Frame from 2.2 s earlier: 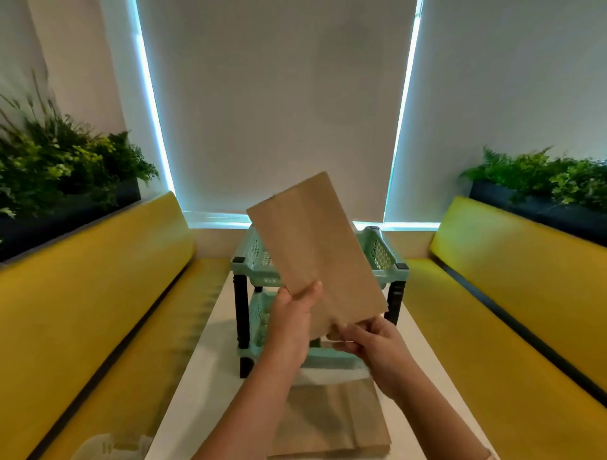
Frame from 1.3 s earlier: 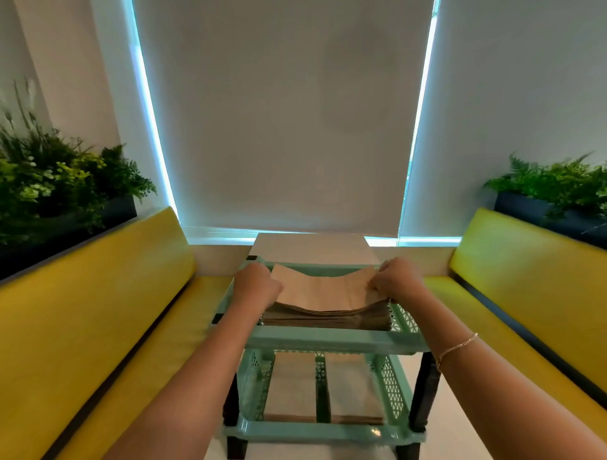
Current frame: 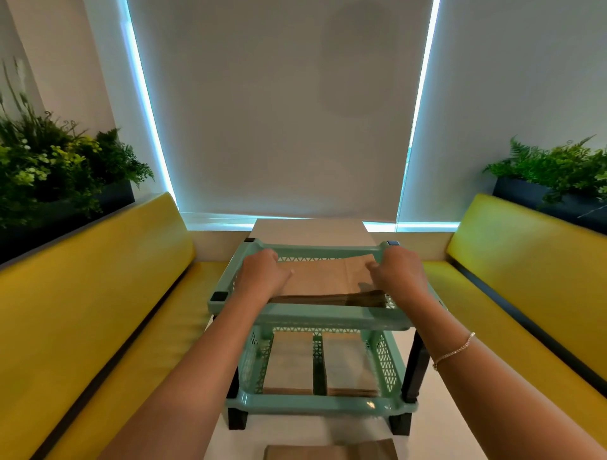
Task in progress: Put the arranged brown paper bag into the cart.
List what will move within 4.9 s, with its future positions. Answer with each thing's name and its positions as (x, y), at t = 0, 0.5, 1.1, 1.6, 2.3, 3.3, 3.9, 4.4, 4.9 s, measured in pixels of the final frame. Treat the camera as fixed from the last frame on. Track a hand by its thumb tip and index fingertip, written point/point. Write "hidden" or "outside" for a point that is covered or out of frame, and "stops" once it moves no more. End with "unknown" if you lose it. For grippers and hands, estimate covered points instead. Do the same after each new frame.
bundle of brown paper bags: (330, 451) (330, 451) outside (335, 459) outside outside outside outside outside
left hand: (292, 267)/(274, 259) outside/(323, 442) outside outside/(256, 458) outside outside outside outside outside
right hand: (371, 257)/(380, 261) (390, 452)/(401, 451) outside outside outside outside outside outside outside

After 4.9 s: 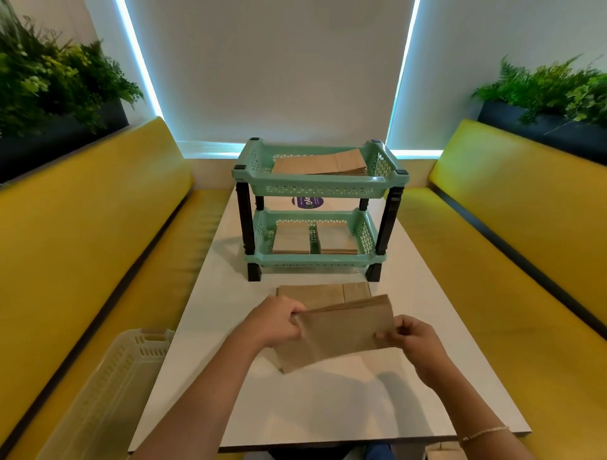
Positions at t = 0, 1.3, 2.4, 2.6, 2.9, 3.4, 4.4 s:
bundle of brown paper bags: (335, 332) (317, 155) (320, 162) stops
left hand: (302, 326)/(315, 316) (285, 153)/(280, 150) (285, 150)/(276, 151) (305, 140)/(299, 138) (324, 273)/(317, 268) (313, 318)/(302, 313) (312, 318)/(304, 306)
right hand: (376, 338)/(380, 332) (361, 144)/(360, 146) (360, 139)/(367, 144) (366, 138)/(367, 152) (368, 275)/(375, 280) (355, 310)/(359, 308) (348, 311)/(363, 293)

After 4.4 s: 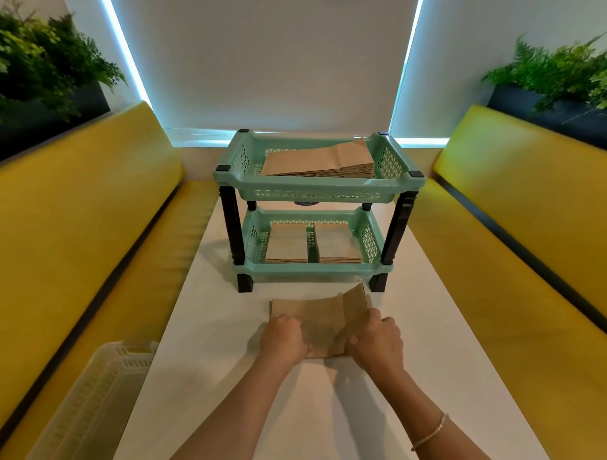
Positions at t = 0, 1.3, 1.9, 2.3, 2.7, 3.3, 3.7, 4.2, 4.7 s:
bundle of brown paper bags: (320, 322) (337, 365) (332, 351) (343, 346) (348, 336) (338, 364) (336, 368) (348, 340) (351, 162)
left hand: (309, 339)/(300, 323) (311, 375)/(296, 347) (298, 353)/(289, 335) (344, 364)/(326, 337) (312, 365)/(311, 334) (309, 369)/(293, 341) (305, 381)/(297, 356) (346, 299)/(337, 288) (321, 189)/(312, 174)
right hand: (351, 333)/(368, 311) (371, 382)/(367, 360) (377, 369)/(386, 361) (346, 383)/(345, 364) (369, 349)/(372, 330) (369, 386)/(365, 363) (368, 365)/(373, 341) (321, 275)/(316, 251) (397, 118)/(385, 107)

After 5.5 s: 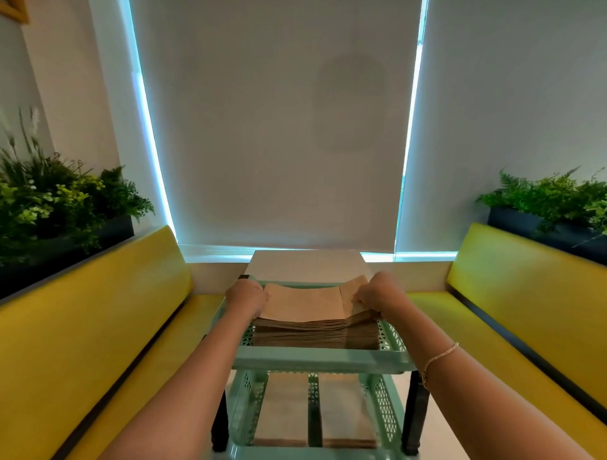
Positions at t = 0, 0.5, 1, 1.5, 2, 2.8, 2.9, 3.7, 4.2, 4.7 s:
bundle of brown paper bags: (313, 304) (316, 309) (316, 311) (318, 309) (316, 316) stops
left hand: (267, 289)/(261, 294) (274, 302)/(263, 312) (277, 307)/(262, 314) (290, 291)/(269, 275) outside outside outside outside outside outside
right hand: (359, 292)/(365, 296) (362, 299)/(366, 300) (364, 299)/(368, 294) (366, 284)/(377, 282) outside outside outside outside outside outside

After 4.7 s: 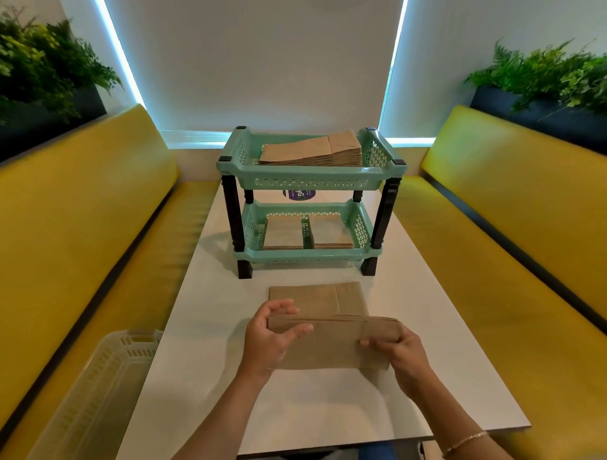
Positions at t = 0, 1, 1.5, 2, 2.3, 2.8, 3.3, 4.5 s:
bundle of brown paper bags: (331, 342) (341, 318) (332, 300) (324, 332) (325, 334) (335, 312) (326, 152) (305, 146)
left hand: (312, 327)/(293, 304) (334, 314)/(320, 292) (294, 322)/(295, 302) (297, 332)/(285, 313) (300, 348)/(289, 323) (321, 283)/(324, 283) (304, 182)/(299, 167) (259, 148)/(254, 151)
right hand: (360, 343)/(366, 324) (344, 343)/(340, 328) (359, 306)/(363, 292) (351, 346)/(348, 329) (350, 350)/(348, 333) (304, 261)/(289, 199) (349, 101)/(336, 100) (349, 126)/(351, 130)

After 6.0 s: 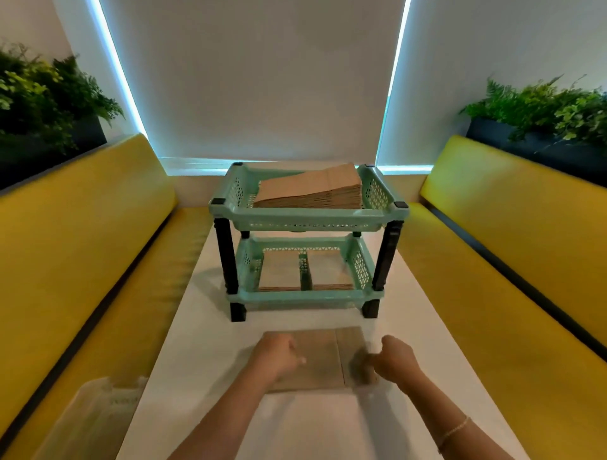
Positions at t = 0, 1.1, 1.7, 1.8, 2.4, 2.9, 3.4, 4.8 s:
bundle of brown paper bags: (318, 359) (314, 368) (332, 406) (334, 415) (334, 418) (340, 382) (338, 388) (329, 392)
left hand: (307, 355)/(295, 341) (306, 391)/(291, 356) (304, 387)/(286, 359) (305, 392)/(289, 369) (304, 404)/(289, 378) (311, 350)/(298, 334) (337, 410)/(324, 382) (319, 316)/(322, 318)
right hand: (367, 352)/(376, 344) (354, 362)/(359, 336) (370, 407)/(360, 387) (367, 407)/(360, 386) (366, 399)/(360, 380) (369, 395)/(368, 377) (346, 417)/(339, 405) (311, 305)/(295, 232)

